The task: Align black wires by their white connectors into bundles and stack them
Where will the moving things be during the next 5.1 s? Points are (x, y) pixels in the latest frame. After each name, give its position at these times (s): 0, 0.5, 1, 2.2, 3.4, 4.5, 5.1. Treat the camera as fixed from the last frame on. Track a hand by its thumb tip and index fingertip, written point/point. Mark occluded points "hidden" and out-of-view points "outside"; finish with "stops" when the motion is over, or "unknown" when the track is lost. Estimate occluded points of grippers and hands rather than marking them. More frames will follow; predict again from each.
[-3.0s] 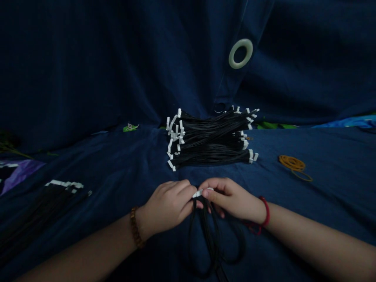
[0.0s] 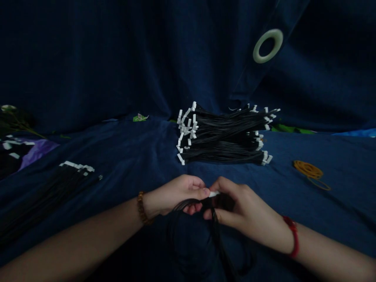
black wire bunch with white connectors: (213, 213) (211, 214) (213, 214) (211, 206) (209, 203) (208, 202) (208, 201)
left hand: (215, 190)/(208, 198) (212, 201)/(208, 201) (211, 197)/(212, 203) (204, 177)/(205, 188) (208, 190)/(216, 180) (208, 189)/(214, 181) (206, 187)/(208, 192)
right hand: (206, 214)/(210, 201) (205, 195)/(218, 200) (202, 193)/(217, 198) (213, 186)/(213, 186) (254, 228)/(231, 200) (230, 198)/(222, 187) (215, 185)/(209, 185)

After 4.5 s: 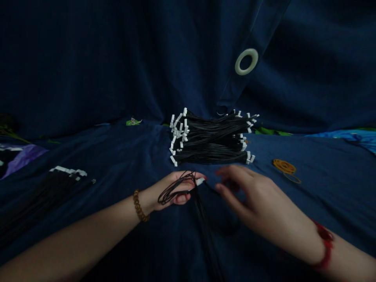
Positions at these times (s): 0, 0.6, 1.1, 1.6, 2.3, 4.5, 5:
left hand: (198, 186)/(203, 179) (197, 186)/(199, 190) (199, 190)/(200, 193) (198, 187)/(204, 178) (198, 179)/(204, 174) unknown
right hand: (216, 192)/(209, 183) (204, 183)/(199, 183) (201, 188)/(196, 189) (230, 235)/(221, 247) (205, 192)/(207, 209) (226, 200)/(222, 210) (224, 198)/(224, 208)

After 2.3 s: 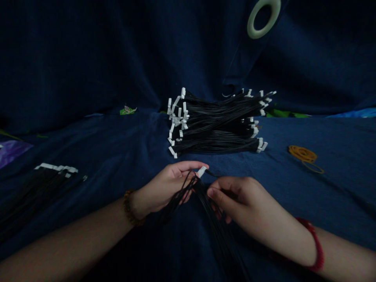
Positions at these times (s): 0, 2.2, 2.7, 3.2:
right hand: (209, 190)/(212, 209) (236, 201)/(231, 214) (234, 199)/(233, 211) (225, 200)/(225, 210)

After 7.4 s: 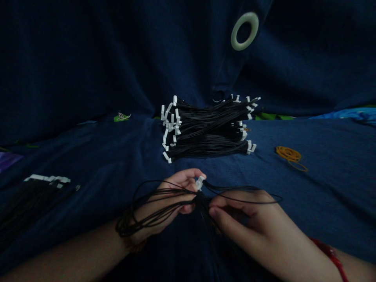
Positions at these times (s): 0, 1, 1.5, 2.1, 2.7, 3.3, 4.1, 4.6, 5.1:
black wire bunch with white connectors: (201, 204) (198, 204) (200, 208) (203, 207) (204, 206) (207, 216) (204, 212) (202, 215) (195, 205)
left hand: (200, 193)/(201, 176) (201, 191)/(201, 190) (208, 197)/(206, 194) (206, 198)/(209, 197) (207, 201)/(211, 194) (209, 201)/(216, 204) (205, 206)/(207, 207) (203, 198)/(215, 189) (196, 188)/(205, 177)

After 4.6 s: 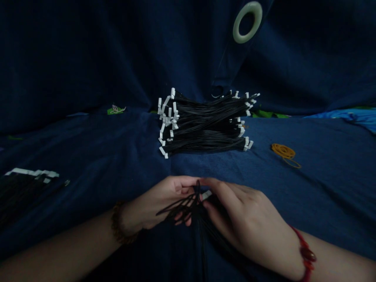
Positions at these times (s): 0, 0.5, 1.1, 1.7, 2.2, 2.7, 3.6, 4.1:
black wire bunch with white connectors: (199, 210) (192, 200) (196, 198) (194, 202) (196, 202) (194, 199) (194, 200) (194, 203)
left hand: (200, 193)/(211, 185) (193, 183)/(202, 172) (197, 182)/(202, 170) (195, 186)/(200, 172) (197, 183)/(203, 173) (196, 186)/(199, 170) (197, 188)/(200, 173) (197, 186)/(204, 178)

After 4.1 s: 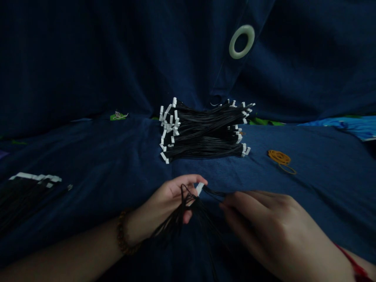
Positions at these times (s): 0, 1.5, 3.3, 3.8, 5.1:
black wire bunch with white connectors: (195, 207) (196, 206) (194, 206) (195, 207) (201, 214)
left hand: (198, 191)/(204, 182) (202, 188)/(205, 179) (199, 191)/(204, 180) (201, 192)/(205, 183) (206, 196)/(211, 190)
right hand: (229, 208)/(231, 220) (215, 206)/(210, 216) (235, 211)/(237, 224) (236, 212)/(240, 229) (223, 208)/(220, 215)

